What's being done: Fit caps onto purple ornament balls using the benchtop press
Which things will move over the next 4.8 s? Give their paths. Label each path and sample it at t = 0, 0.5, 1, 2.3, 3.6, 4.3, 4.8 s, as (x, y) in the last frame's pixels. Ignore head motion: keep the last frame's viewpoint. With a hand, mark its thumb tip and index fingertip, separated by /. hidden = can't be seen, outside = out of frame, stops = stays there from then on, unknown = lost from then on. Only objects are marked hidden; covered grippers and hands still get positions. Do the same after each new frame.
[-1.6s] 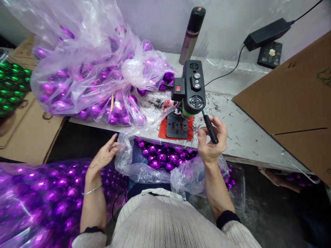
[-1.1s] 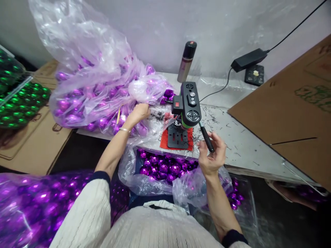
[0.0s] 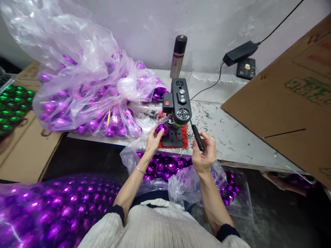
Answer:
shiny purple ornament ball: (162, 129) (173, 132) (174, 131) (174, 132) hidden hidden hidden
shiny purple ornament ball: hidden hidden hidden hidden (149, 104) (161, 136) (170, 132)
black press lever handle: (198, 137) (198, 138) (198, 138) (188, 143) (194, 144) stops
left hand: (164, 129)/(162, 125) (176, 138)/(171, 126) (177, 138)/(172, 124) (176, 138)/(172, 126) (153, 105)/(151, 103) (158, 131)/(162, 132) (174, 137)/(169, 127)
right hand: (195, 143)/(201, 133) (195, 143)/(201, 133) (190, 143)/(200, 132) (186, 146)/(181, 147) (190, 139)/(185, 145) stops

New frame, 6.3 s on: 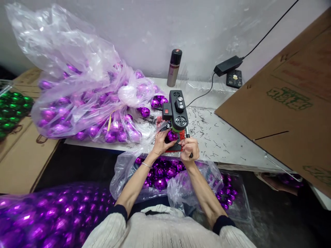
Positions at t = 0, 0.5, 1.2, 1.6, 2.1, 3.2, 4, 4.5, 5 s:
shiny purple ornament ball: (145, 112) (145, 112) (142, 111) (145, 115) (164, 138) (165, 133) (173, 135) stops
black press lever handle: (190, 148) (197, 143) (194, 145) (194, 146) (195, 145) (194, 144) (194, 145) (191, 147) (190, 147)
left hand: (176, 141)/(172, 130) (177, 140)/(172, 129) (149, 118)/(153, 112) (148, 118)/(144, 112) (166, 137)/(163, 131) (166, 136)/(162, 127) (175, 141)/(170, 130) stops
right hand: (187, 147)/(182, 149) (193, 137)/(186, 144) (191, 139)/(186, 147) (191, 139)/(186, 147) (190, 139)/(186, 146) (190, 141)/(184, 146) (190, 141)/(184, 146) (187, 145)/(182, 149) (187, 148)/(182, 149)

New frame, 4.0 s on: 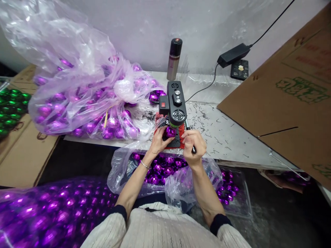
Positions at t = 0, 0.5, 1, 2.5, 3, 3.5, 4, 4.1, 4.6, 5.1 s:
shiny purple ornament ball: (154, 97) (154, 97) (154, 97) hidden (165, 131) (169, 132) stops
right hand: (188, 137)/(181, 143) (185, 142)/(180, 146) (185, 145)/(180, 146) (189, 137)/(183, 145) (188, 137)/(182, 144) (187, 138)/(182, 144) (187, 139)/(181, 144) (187, 139)/(181, 144) (185, 144)/(180, 146) (186, 145)/(180, 147)

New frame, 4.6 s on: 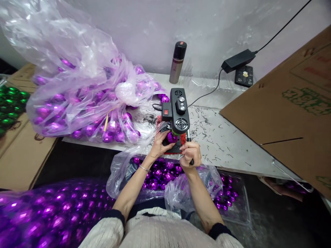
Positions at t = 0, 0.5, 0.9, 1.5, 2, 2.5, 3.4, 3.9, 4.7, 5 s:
shiny purple ornament ball: (172, 137) (173, 137) (172, 136) (170, 152) hidden hidden hidden hidden hidden hidden
shiny purple ornament ball: hidden hidden hidden hidden hidden (129, 109) (161, 132) (170, 136) (173, 138) (173, 138)
black press lever handle: (190, 153) (190, 152) (190, 151) (198, 149) (195, 152) (194, 152) (197, 151) (196, 152) (191, 152) (191, 153)
left hand: (174, 143)/(171, 131) (175, 143)/(171, 131) (175, 143)/(171, 131) (172, 159)/(170, 145) (157, 142)/(156, 146) (141, 113)/(138, 115) (162, 133)/(158, 126) (173, 142)/(166, 130) (175, 144)/(171, 132) (176, 145)/(171, 132)
right hand: (187, 152)/(181, 153) (188, 153)/(181, 154) (187, 152)/(181, 154) (193, 142)/(187, 151) (191, 145)/(186, 153) (190, 146)/(184, 153) (193, 144)/(186, 151) (191, 145)/(184, 151) (187, 151)/(182, 153) (188, 152)/(182, 154)

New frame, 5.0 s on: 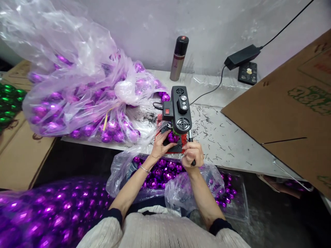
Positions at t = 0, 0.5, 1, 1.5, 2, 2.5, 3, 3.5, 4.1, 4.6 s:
shiny purple ornament ball: (174, 137) (173, 137) (170, 159) hidden hidden hidden hidden hidden hidden hidden
shiny purple ornament ball: hidden hidden hidden hidden (157, 101) (163, 136) (172, 136) stops
black press lever handle: (192, 153) (188, 153) (198, 153) (196, 154) (195, 154) (199, 152) (197, 152) (195, 153) (191, 152) (197, 152)
left hand: (176, 144)/(171, 131) (176, 143)/(171, 131) (173, 165)/(172, 152) (163, 104)/(163, 101) (152, 96)/(155, 95) (163, 137)/(159, 130) (175, 142)/(169, 130) stops
right hand: (189, 152)/(183, 154) (186, 153)/(181, 155) (195, 145)/(187, 152) (193, 148)/(187, 155) (191, 148)/(186, 156) (194, 145)/(187, 152) (193, 146)/(186, 151) (190, 149)/(184, 154) (189, 153)/(182, 154) (194, 146)/(187, 152)

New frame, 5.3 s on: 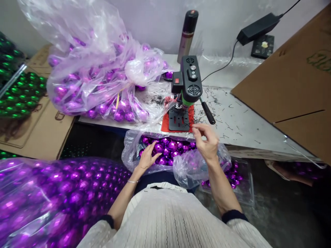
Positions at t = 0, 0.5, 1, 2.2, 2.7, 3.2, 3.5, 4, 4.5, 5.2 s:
shiny purple ornament ball: hidden hidden hidden hidden hidden (150, 101) (151, 102) (156, 100) (168, 141) (172, 116)
pinkish plastic bag of purple balls with yellow tie: (99, 72) (99, 72) (99, 72) (98, 70) (94, 61) (89, 63) stops
left hand: (160, 153)/(157, 141) (165, 146)/(160, 138) (166, 140)/(165, 137) (98, 110)/(85, 114) (124, 99)/(113, 95) unknown
right hand: (193, 130)/(191, 128) (172, 151)/(171, 142) (174, 147)/(172, 139) (118, 92)/(135, 83) (125, 94)/(125, 80) (125, 108)/(128, 94) (139, 128)/(136, 118) (161, 149)/(157, 142) (173, 141)/(168, 135) (183, 145)/(176, 144)

